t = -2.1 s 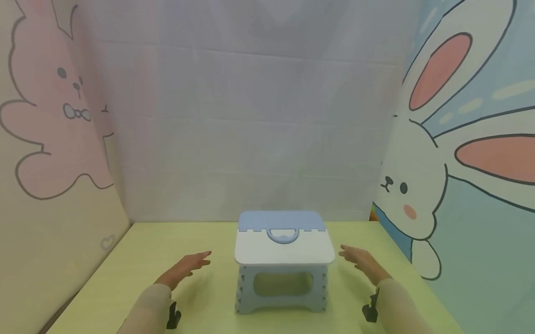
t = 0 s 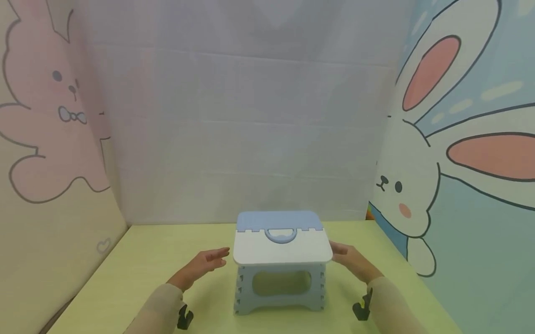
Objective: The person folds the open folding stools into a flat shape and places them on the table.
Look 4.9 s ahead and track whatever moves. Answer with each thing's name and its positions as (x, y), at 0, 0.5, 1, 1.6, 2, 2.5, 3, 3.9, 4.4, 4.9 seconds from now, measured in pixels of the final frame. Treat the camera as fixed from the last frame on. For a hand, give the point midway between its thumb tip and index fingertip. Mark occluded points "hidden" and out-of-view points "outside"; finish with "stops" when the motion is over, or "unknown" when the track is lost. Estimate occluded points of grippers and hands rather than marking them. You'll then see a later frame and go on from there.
left hand: (226, 255) (230, 256) (236, 258) (244, 261) (247, 264) (249, 263) stops
right hand: (324, 247) (317, 251) (315, 256) (314, 257) stops

